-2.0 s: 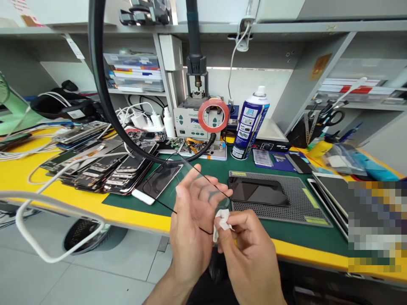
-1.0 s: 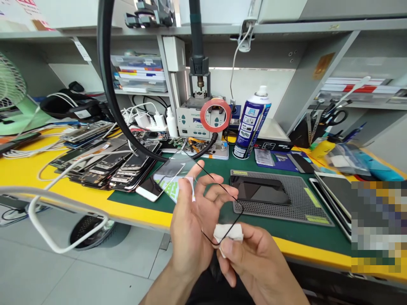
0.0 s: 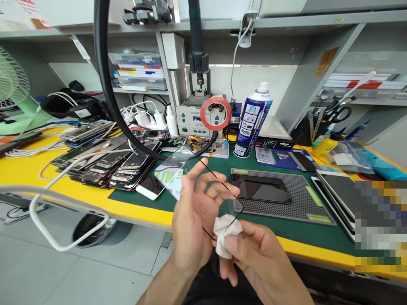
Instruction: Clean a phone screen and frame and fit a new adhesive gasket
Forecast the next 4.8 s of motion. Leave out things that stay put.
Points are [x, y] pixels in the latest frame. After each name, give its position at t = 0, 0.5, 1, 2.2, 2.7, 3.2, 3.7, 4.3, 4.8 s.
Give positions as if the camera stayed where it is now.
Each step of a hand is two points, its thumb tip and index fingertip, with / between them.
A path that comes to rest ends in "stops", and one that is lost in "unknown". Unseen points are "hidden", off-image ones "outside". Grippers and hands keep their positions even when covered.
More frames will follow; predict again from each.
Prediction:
clear glass screen panel with black border: [200, 193] [206, 194] [204, 190] [201, 188] [204, 190] [210, 202] [220, 211] [222, 221] [226, 228]
small white cleaning cloth: [226, 234] [224, 243] [233, 253] [239, 235] [237, 221] [243, 208] [249, 196] [248, 203] [267, 191]
left hand: [185, 174]/[205, 162] [193, 175]/[217, 165] [193, 169]/[215, 161] [192, 171]/[213, 166] [200, 177]/[223, 172] [211, 189]/[236, 191] [234, 217]/[244, 209] [237, 230]/[240, 231] [241, 241]/[244, 243]
right hand: [224, 237]/[217, 249] [219, 235]/[217, 256] [225, 247]/[228, 269] [236, 225]/[230, 251] [233, 219]/[235, 240] unknown

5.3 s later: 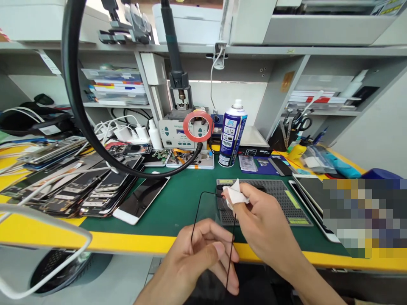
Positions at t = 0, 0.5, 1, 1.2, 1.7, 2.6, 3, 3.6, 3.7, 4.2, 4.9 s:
clear glass screen panel with black border: [213, 236] [188, 211] [186, 202] [189, 200] [182, 224] stops
small white cleaning cloth: [235, 195] [284, 173] [264, 177] [255, 169] [242, 173] [268, 178] [241, 184] [255, 181] [257, 183] [269, 201] [224, 205]
left hand: [225, 242]/[231, 244] [193, 214]/[201, 200] [195, 205]/[180, 191] [196, 202]/[180, 197] [214, 197]/[198, 185] [222, 206]/[220, 185] [222, 205]/[220, 186] [222, 204]/[222, 186] [222, 204]/[221, 187] [222, 205]/[221, 187] [208, 196]/[220, 188]
right hand: [231, 193]/[242, 211] [272, 166]/[265, 165] [265, 172]/[257, 167] [255, 166]/[249, 168] [244, 175]/[237, 175] [270, 176]/[274, 182] [247, 185]/[251, 190] [261, 179]/[256, 186] [262, 182]/[256, 189] [278, 202]/[265, 205] [231, 217]/[222, 215]

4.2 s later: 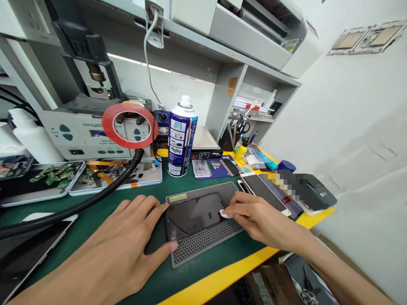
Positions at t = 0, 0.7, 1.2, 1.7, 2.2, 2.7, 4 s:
small white cleaning cloth: [225, 213] [176, 235] [224, 205] [215, 193] [216, 208] [147, 265] [160, 212]
left hand: [173, 239]/[172, 208] [151, 232]/[170, 211] [144, 227]/[168, 206] [145, 222]/[168, 206] [146, 223]/[168, 208] [143, 226]/[167, 212] [138, 220]/[160, 204]
right hand: [234, 213]/[222, 218] [186, 250]/[174, 250] [226, 208]/[223, 213] [219, 192]/[212, 198] [221, 214]/[215, 217] [167, 265]/[156, 271] [181, 217]/[162, 217]

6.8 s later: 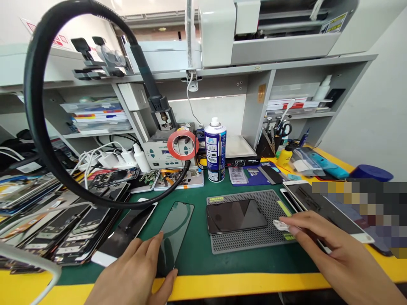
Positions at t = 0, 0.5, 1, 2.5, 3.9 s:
clear glass screen panel with black border: [174, 237] [170, 237] [157, 226] [231, 205] [237, 212]
small white cleaning cloth: [281, 225] [280, 212] [272, 188] [253, 178] [253, 178]
left hand: [170, 264]/[162, 241] [162, 259]/[163, 242] [143, 235]/[148, 239] [191, 269]/[196, 263] [212, 232]/[211, 197]
right hand: [290, 230]/[280, 222] [289, 216]/[280, 210] [278, 185]/[272, 185] [253, 230]/[234, 198] [271, 226]/[253, 201]

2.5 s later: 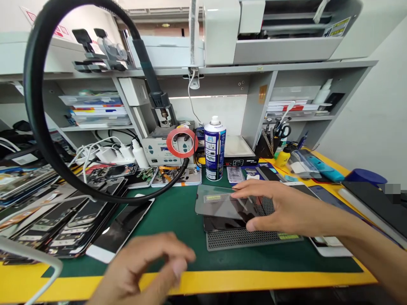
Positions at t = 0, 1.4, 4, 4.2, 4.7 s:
clear glass screen panel with black border: [228, 203] [233, 210] [231, 214] stops
left hand: [186, 264]/[191, 258] [208, 229]/[209, 195] [206, 227]/[210, 201] [205, 228]/[207, 200] [203, 229]/[207, 199]
right hand: [248, 228]/[231, 197] [267, 225]/[250, 201] [262, 224]/[245, 200] stops

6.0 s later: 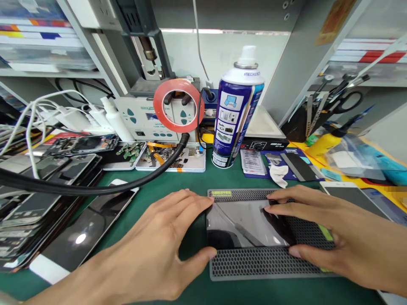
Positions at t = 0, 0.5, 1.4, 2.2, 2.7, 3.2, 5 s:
left hand: [206, 246]/[209, 200] [207, 247]/[211, 201] [209, 246]/[212, 201] [207, 249]/[211, 204] [207, 246]/[218, 218] [209, 256]/[221, 218] unknown

